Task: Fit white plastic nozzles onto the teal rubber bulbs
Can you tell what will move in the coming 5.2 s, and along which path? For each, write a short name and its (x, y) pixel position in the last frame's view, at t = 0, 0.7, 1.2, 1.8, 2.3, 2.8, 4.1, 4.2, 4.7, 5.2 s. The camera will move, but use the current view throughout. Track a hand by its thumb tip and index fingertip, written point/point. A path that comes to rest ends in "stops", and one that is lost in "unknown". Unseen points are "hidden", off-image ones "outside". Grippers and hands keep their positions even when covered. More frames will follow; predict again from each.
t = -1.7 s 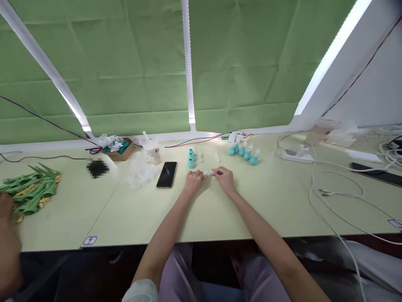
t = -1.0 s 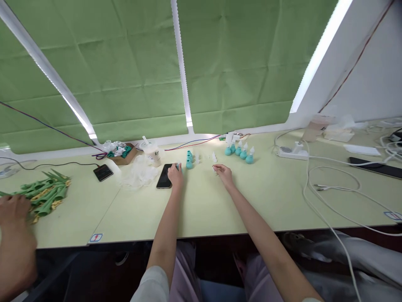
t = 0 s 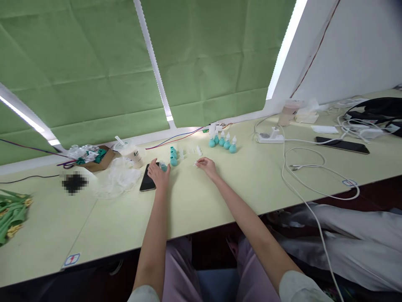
white plastic nozzle: (198, 164) (192, 165) (193, 166) (193, 165) (192, 166) (193, 165) (194, 164) (193, 164) (189, 164) (189, 164)
left hand: (167, 164)/(156, 159) (191, 166)/(191, 165) (190, 167)/(192, 166) (191, 165)/(192, 165) (191, 165)/(192, 165) (191, 166)/(192, 165) (192, 166)/(192, 163) (192, 166)/(192, 163) (189, 165)/(188, 162) (188, 165)/(188, 163)

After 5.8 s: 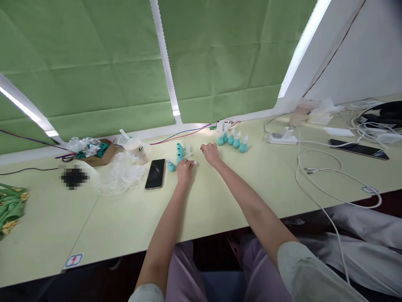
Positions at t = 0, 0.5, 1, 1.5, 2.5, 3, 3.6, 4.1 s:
white plastic nozzle: (195, 163) (195, 163) (195, 163) (196, 163) (199, 162) (199, 162) (199, 162) (211, 156)
right hand: (205, 151)/(200, 150) (202, 149)/(198, 150) (201, 149)/(199, 150) (199, 150)/(197, 153) (200, 162)/(198, 160) (199, 162)/(199, 161) (201, 165)/(197, 161) (210, 156)/(210, 155)

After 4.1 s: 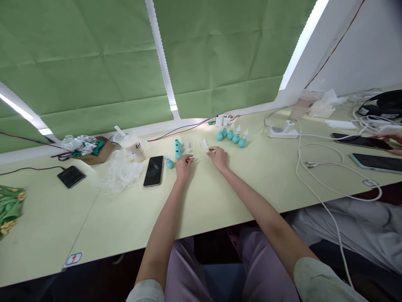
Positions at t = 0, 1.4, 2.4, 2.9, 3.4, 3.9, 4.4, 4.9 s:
teal rubber bulb: (170, 164) (170, 164) (170, 164) (170, 161) (195, 161) stops
left hand: (192, 158)/(193, 156) (193, 159)/(194, 159) (182, 154)/(180, 149) (173, 161)/(168, 158) (198, 160)/(195, 156) (196, 159)/(194, 154) (196, 158)/(193, 156) (196, 157)/(198, 161)
right hand: (208, 152)/(208, 150) (211, 153)/(211, 150) (212, 153)/(211, 150) (215, 152)/(213, 149) (197, 154)/(193, 152) (196, 156)/(196, 151) (197, 154)/(195, 151) (199, 154)/(197, 150)

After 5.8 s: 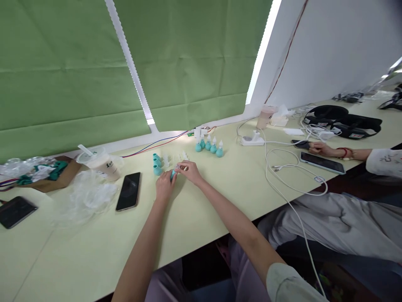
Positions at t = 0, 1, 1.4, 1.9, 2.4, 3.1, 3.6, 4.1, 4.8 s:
teal rubber bulb: (173, 174) (172, 176) (172, 175) (167, 174) (156, 172) (155, 175) (159, 178) stops
left hand: (175, 174)/(174, 172) (175, 174)/(173, 175) (175, 174)/(173, 177) (171, 172)/(168, 174) (160, 171)/(156, 171) (158, 174)/(155, 175) (159, 174)/(153, 174) (139, 174)/(145, 174) (146, 174)/(152, 172)
right hand: (174, 169)/(175, 168) (174, 171)/(174, 169) (174, 171)/(173, 169) (176, 169)/(176, 166) (174, 173)/(174, 168) (176, 174)/(173, 169) (174, 173)/(173, 169) (167, 170)/(166, 166) (215, 142)/(222, 134)

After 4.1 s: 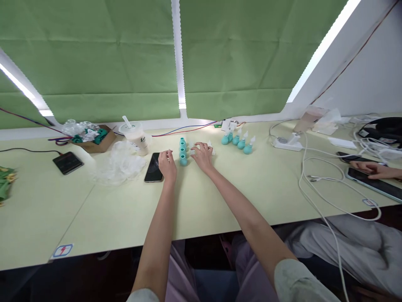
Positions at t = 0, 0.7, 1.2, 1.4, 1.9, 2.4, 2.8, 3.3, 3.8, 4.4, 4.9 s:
teal rubber bulb: (248, 148) (247, 146) (243, 151) (216, 161) (209, 164) (201, 161) (170, 157) (171, 157) (169, 160) stops
white plastic nozzle: (252, 140) (252, 144) (251, 146) (224, 155) (217, 162) (221, 159) (216, 161) (213, 164) stops
left hand: (169, 151)/(173, 153) (176, 153)/(181, 152) (204, 163)/(203, 155) (222, 167)/(219, 153) (214, 166)/(213, 160) (209, 160)/(204, 154) (161, 148)/(164, 147) (171, 148)/(167, 148) (165, 146)/(148, 143) (211, 164)/(210, 158) (213, 164)/(211, 160)
right hand: (192, 154)/(191, 150) (248, 135)/(258, 128) (250, 145)/(249, 143) (223, 156)/(221, 154) (215, 160)/(213, 161) (218, 159)/(217, 157) (215, 161)/(216, 158) (213, 162)/(211, 161) stops

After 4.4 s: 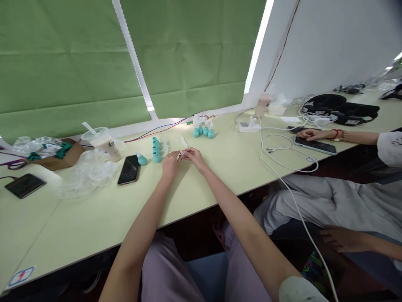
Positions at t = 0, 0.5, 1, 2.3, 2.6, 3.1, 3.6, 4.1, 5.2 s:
white plastic nozzle: (182, 154) (182, 154) (182, 153) (182, 155) (183, 156) (182, 155) (183, 155) (184, 153) (178, 145)
left hand: (182, 156)/(181, 152) (183, 155)/(182, 153) (183, 155)/(184, 154) (182, 156)/(185, 156) (182, 156)/(185, 156) (182, 156)/(184, 157) (184, 156)/(184, 157) (175, 157)/(177, 157) (176, 159)/(176, 159)

